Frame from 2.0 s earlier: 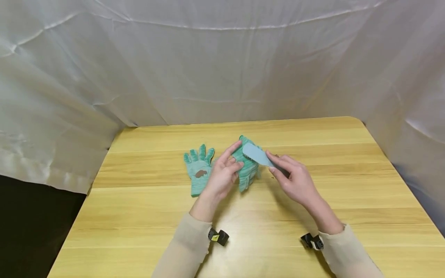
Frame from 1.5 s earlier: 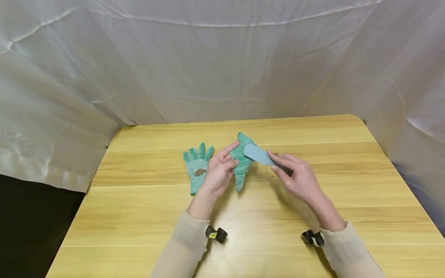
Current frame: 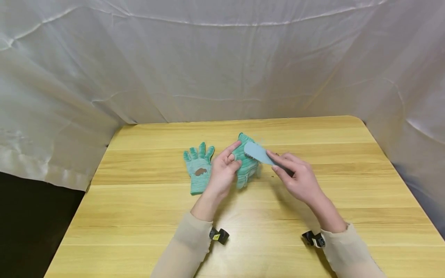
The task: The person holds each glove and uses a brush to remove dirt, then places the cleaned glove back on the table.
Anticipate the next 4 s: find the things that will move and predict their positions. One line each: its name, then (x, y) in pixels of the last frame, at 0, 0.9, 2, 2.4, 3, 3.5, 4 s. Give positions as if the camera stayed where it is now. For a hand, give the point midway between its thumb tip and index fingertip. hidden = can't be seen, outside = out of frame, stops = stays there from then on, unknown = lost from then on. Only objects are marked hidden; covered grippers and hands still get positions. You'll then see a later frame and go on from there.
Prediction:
green knit glove: (246, 162) (242, 157) (242, 158) (243, 158) (242, 157) (239, 154) (236, 154)
light blue scrub brush: (267, 158) (271, 157) (274, 158) (269, 155) (267, 157) (270, 156) (277, 151)
left hand: (242, 151) (239, 149) (239, 149) (239, 148) (240, 149) (232, 146) (230, 146)

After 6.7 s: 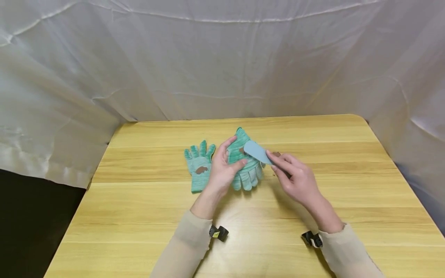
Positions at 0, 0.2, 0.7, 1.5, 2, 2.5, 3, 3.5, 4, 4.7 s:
light blue scrub brush: (266, 157) (275, 154) (266, 159) (269, 156) (271, 155) (274, 155) (271, 158) (275, 158) (269, 162) (269, 160)
left hand: (242, 149) (243, 150) (246, 152) (249, 154) (247, 153) (247, 153) (249, 154) (248, 156) stops

